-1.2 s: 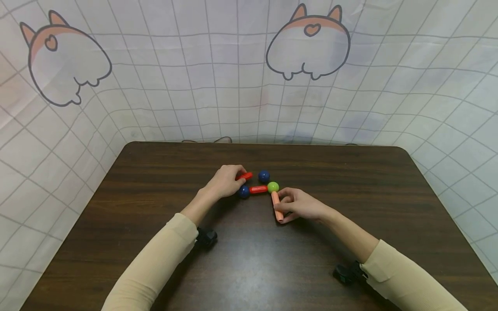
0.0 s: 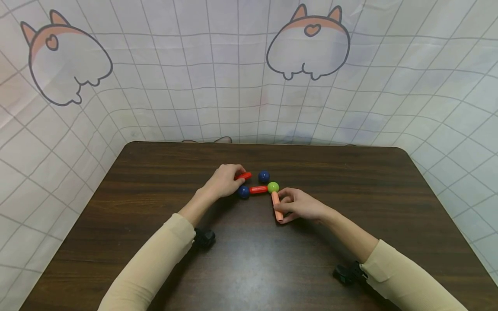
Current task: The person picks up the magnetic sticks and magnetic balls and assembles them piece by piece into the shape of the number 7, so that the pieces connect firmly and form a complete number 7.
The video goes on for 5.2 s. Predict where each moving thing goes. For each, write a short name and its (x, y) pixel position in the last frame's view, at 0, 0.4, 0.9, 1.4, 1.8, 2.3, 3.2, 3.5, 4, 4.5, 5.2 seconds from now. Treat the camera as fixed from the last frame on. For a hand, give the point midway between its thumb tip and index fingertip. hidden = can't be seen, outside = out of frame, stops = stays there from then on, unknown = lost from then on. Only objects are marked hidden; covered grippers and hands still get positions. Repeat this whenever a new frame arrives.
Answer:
red magnetic stick: (245, 176) (247, 177) (250, 185) (260, 210) (267, 230) (271, 231) (272, 231) (266, 233) (261, 233) (260, 230) (265, 231)
left hand: (246, 176) (247, 177) (252, 186) (259, 212) (266, 228) (270, 227) (269, 229) (264, 230) (259, 227) (264, 224) (267, 227)

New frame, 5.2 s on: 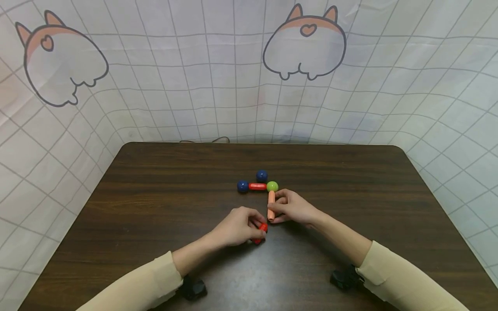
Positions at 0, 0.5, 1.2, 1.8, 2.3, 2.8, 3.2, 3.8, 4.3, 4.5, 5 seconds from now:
dark blue magnetic ball: (261, 176) (261, 176) (261, 176) (261, 176) (261, 176) (261, 176) (264, 174) (261, 170) (257, 172) (258, 177) (262, 197)
left hand: (264, 227) (269, 221) (268, 218) (260, 194) (264, 174) (271, 168) (272, 171) (266, 168) (263, 171) (263, 176) (266, 195)

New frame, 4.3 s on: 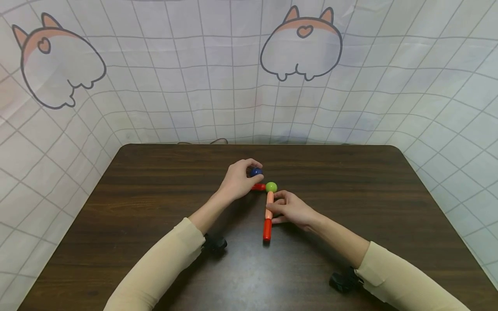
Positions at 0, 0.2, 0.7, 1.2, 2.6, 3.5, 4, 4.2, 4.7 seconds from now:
dark blue magnetic ball: (255, 173) (256, 178) (260, 197) (260, 207) (261, 244) (269, 245) (274, 249) (270, 249) (268, 248)
left hand: (262, 172) (261, 176) (265, 195) (265, 205) (266, 239) (270, 239) (268, 235) (266, 232) (267, 239)

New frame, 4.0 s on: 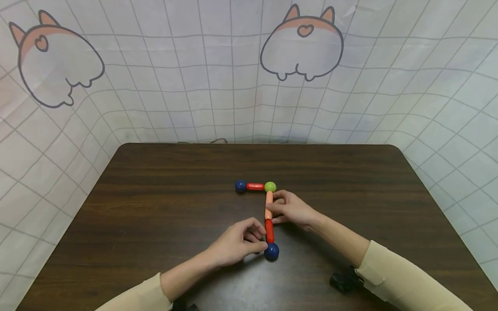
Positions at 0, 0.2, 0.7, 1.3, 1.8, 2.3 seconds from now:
dark blue magnetic ball: (272, 251) (267, 251) (266, 250) (266, 248) stops

